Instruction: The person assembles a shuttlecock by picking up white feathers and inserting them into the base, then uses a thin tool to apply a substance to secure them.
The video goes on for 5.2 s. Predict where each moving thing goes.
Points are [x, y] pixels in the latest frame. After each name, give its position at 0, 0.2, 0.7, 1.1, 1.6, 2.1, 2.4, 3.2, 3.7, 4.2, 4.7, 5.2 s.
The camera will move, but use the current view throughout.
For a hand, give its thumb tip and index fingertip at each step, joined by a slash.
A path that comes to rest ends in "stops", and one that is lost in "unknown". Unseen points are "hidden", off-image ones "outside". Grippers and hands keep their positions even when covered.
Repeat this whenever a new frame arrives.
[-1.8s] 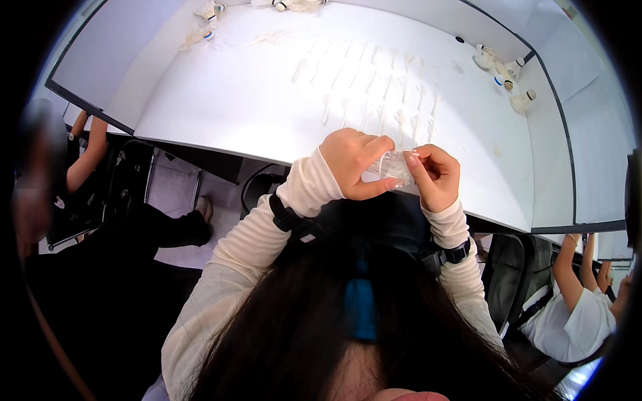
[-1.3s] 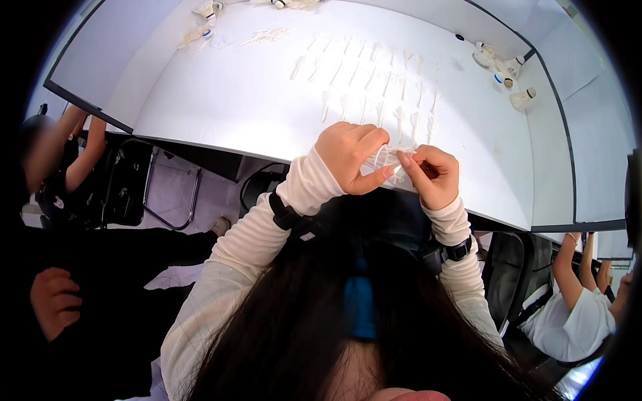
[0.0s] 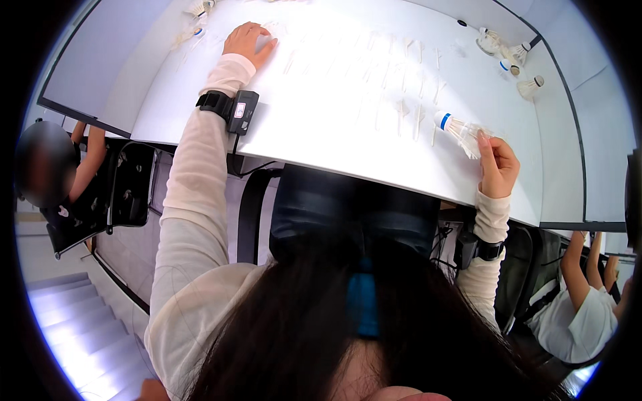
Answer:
white feather: hidden hidden hidden hidden hidden hidden hidden [239, 36] [246, 42] [252, 67] [286, 103] [297, 88]
left hand: [272, 39]/[263, 30] [275, 42]/[267, 32] [250, 42]/[258, 31] [254, 46]/[255, 37] [257, 44]/[250, 38] [253, 42]/[238, 31] [248, 42]/[238, 30] [241, 40]/[237, 37] [246, 44]/[239, 47] [254, 75]/[246, 68] [278, 106]/[276, 101] [294, 89]/[291, 80]

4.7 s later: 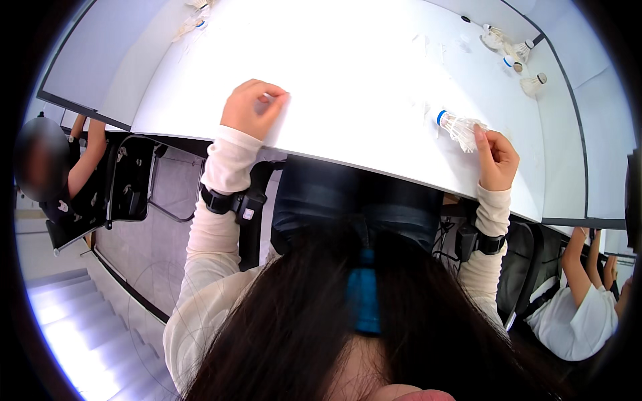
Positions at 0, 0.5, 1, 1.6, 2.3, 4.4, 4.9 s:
white feather: [290, 94] [302, 79] hidden hidden hidden [309, 84] [309, 84]
left hand: [282, 97]/[280, 92] [298, 80]/[295, 71] [259, 30]/[249, 19] [263, 35]/[255, 25] [265, 81]/[261, 75] unknown

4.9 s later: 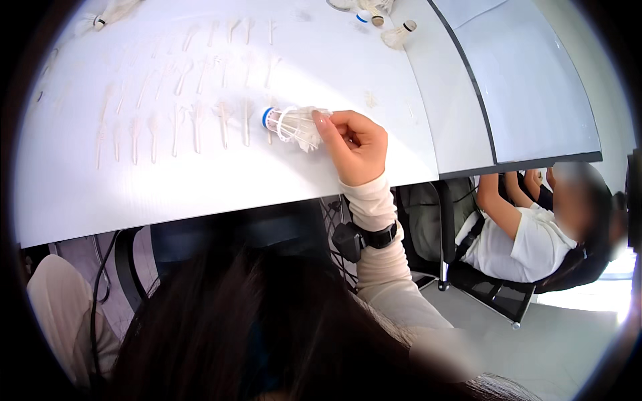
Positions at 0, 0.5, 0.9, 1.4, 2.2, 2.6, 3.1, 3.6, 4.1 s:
white shuttlecock with blue band: [294, 125] [288, 138] [244, 189] [266, 216] [256, 183] [250, 177] [239, 164] [234, 145] [231, 140]
white feather: [270, 132] [270, 132] [270, 132] [270, 132] [270, 132] [273, 112] [283, 102] [285, 94] [275, 102]
right hand: [314, 121]/[320, 130] [310, 134]/[316, 137] [281, 170]/[282, 164] [274, 127]/[296, 119] [289, 117]/[306, 119] [283, 122]/[294, 126] [290, 113]/[299, 119] [295, 109]/[297, 114] [285, 120]/[292, 121]

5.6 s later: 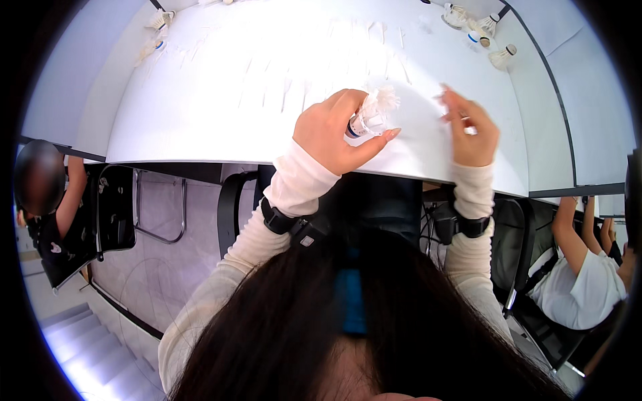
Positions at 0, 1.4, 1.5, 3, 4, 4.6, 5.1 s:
white shuttlecock with blue band: [373, 112] [366, 108] [365, 108] [368, 186] [366, 185] stops
white feather: hidden [420, 110] [420, 109] [409, 214] [402, 201] [415, 188] [395, 199]
left hand: [390, 134]/[364, 103] [389, 126]/[361, 99] [391, 127]/[362, 100] [376, 197]/[374, 175] [380, 199]/[380, 142] [373, 194]/[387, 156] [372, 198]/[371, 183]
right hand: [451, 103]/[447, 91] [435, 122]/[432, 108] [436, 120]/[432, 104] [411, 206]/[414, 210] [402, 196]/[402, 193] [405, 187]/[413, 180] [385, 201]/[388, 190]

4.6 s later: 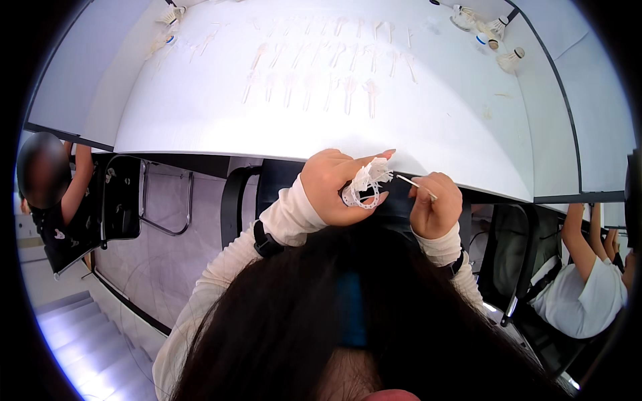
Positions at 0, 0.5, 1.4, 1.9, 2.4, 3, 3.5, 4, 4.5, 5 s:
white feather: [417, 186] [397, 197] [388, 189] [393, 189] [392, 191] [394, 190] [394, 193] [393, 197] [384, 191] [384, 192]
left hand: [376, 192]/[391, 154] [375, 196]/[374, 181] [376, 202]/[370, 187] [380, 208]/[364, 188] [377, 205]/[367, 187] [382, 206]/[364, 186] [381, 204]/[361, 187] [378, 208]/[360, 191] [371, 201]/[355, 190] [379, 207]/[357, 193]
right hand: [409, 186]/[416, 179] [388, 200]/[391, 188] [380, 193]/[382, 190] [389, 190]/[387, 192] [386, 190]/[392, 203] [387, 189]/[397, 205] [387, 192]/[391, 204] [385, 193]/[393, 207] [376, 196]/[388, 208] [386, 193]/[385, 199]

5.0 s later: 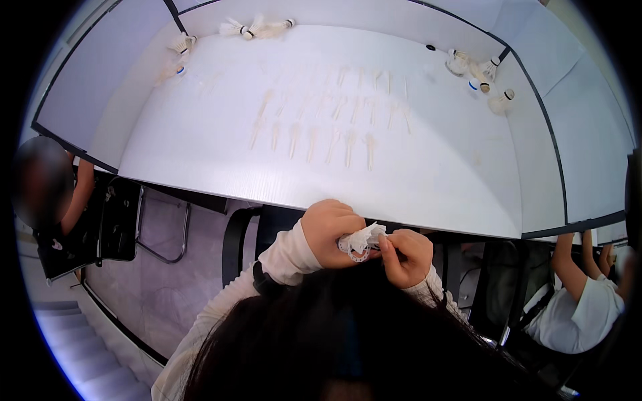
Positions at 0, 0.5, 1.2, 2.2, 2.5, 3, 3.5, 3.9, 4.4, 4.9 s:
white shuttlecock with blue band: [362, 242] [363, 235] [365, 232] [367, 226] [348, 203] [346, 182] [347, 180] [354, 190] [358, 188] [361, 186]
white feather: [370, 149] [370, 149] [370, 149] hidden hidden [401, 169] [398, 177] [397, 186] stops
left hand: [374, 253]/[354, 240] [375, 251]/[367, 237] [372, 246]/[368, 235] [374, 248]/[370, 234] [363, 234]/[360, 219] [366, 225]/[357, 211] [358, 212]/[363, 192] [367, 219]/[375, 179] [368, 216]/[371, 192] [371, 212]/[369, 189]
right hand: [380, 240]/[379, 245] [396, 190]/[395, 176] [404, 183]/[406, 169] [392, 182]/[398, 179] [403, 166]/[407, 169] [398, 173]/[390, 168] [409, 168]/[400, 193] [415, 170]/[394, 195] [414, 168]/[398, 195] [409, 172]/[404, 201]

